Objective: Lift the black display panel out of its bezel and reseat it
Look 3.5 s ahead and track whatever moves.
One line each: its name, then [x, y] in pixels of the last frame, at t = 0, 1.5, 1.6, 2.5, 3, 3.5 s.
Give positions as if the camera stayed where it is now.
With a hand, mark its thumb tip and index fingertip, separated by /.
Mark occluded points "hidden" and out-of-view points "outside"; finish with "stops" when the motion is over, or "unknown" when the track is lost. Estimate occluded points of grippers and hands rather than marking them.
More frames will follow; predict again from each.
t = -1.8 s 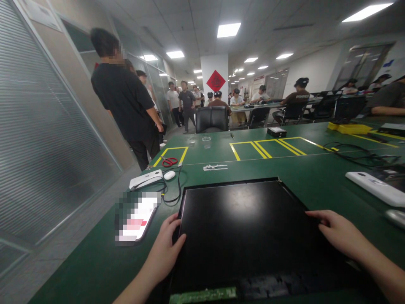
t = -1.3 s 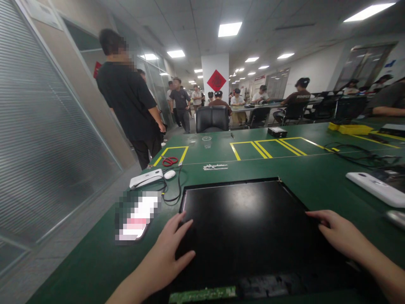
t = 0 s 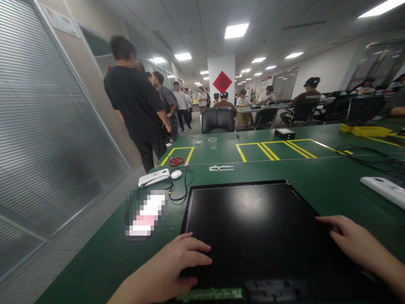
black bezel with green circuit board: [266, 291] [260, 282] [259, 280] [256, 275] [257, 281] [257, 283]
left hand: [190, 287]/[215, 267] [188, 221]/[190, 212] [188, 222]/[188, 210] [188, 217]/[188, 210] [191, 218]/[183, 208] [191, 223]/[191, 210]

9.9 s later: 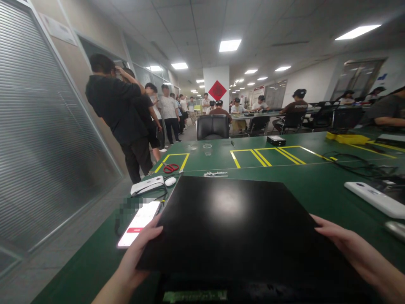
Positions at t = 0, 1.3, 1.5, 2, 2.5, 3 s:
left hand: [164, 224]/[171, 208] [169, 227]/[173, 211] [169, 227]/[173, 211] [170, 232]/[175, 214] [177, 240]/[179, 223] [181, 241]/[182, 222]

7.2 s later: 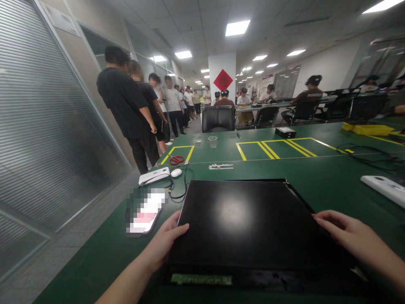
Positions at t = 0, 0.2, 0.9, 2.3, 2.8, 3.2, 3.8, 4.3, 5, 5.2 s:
left hand: [193, 225]/[193, 209] [194, 225]/[193, 207] [193, 222]/[191, 204] [196, 224]/[192, 207] [193, 222]/[192, 205] [191, 230]/[190, 214] [190, 230]/[189, 214] [193, 235]/[192, 213] [184, 272]/[205, 246] [185, 272]/[207, 248]

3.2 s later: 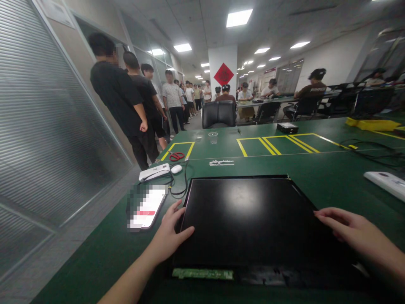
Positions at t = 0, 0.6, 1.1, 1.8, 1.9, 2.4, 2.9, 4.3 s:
left hand: [192, 226]/[190, 210] [190, 226]/[189, 210] [193, 231]/[192, 209] [185, 267]/[206, 242] [185, 267]/[207, 244] [185, 265]/[203, 237] [184, 232]/[194, 218] [172, 234]/[194, 221]

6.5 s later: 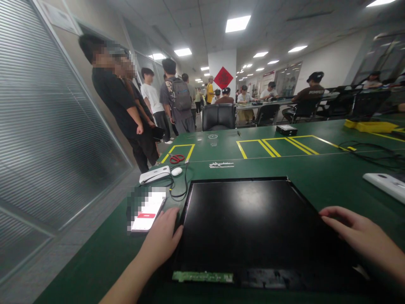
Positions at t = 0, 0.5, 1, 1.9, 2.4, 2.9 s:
black bezel with green circuit board: [263, 277] [262, 278] [260, 277] [262, 287] stops
left hand: [179, 224]/[181, 212] [181, 226]/[184, 222] [182, 215]/[180, 213] [192, 216]/[188, 205] [190, 217]/[192, 208] [182, 217]/[194, 205]
right hand: [322, 215]/[320, 219] [319, 218]/[316, 221] [326, 222]/[315, 219] stops

